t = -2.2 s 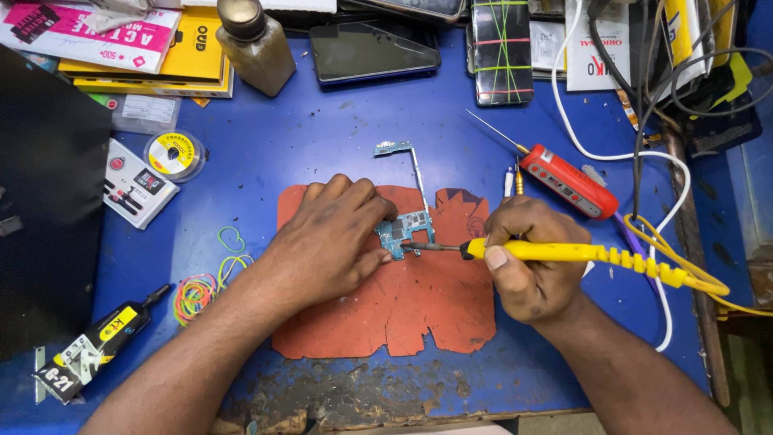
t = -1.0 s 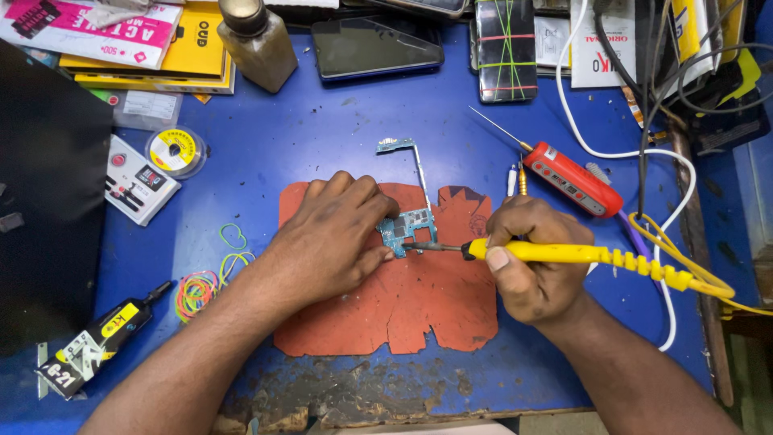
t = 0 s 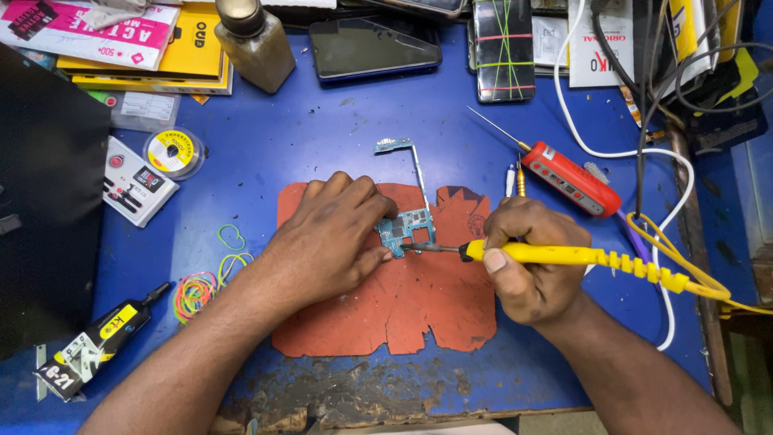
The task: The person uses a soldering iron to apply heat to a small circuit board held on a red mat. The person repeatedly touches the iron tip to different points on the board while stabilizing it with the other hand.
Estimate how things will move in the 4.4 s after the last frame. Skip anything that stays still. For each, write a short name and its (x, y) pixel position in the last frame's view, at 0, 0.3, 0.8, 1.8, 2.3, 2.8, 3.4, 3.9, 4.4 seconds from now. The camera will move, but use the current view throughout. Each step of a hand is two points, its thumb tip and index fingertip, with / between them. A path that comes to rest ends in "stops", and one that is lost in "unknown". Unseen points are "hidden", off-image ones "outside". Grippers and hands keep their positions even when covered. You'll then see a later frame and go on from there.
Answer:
left hand: (385, 260)/(389, 216) (384, 260)/(389, 216) (387, 259)/(390, 215) (279, 159)/(176, 88) (381, 229)/(380, 186) (389, 262)/(393, 211) stops

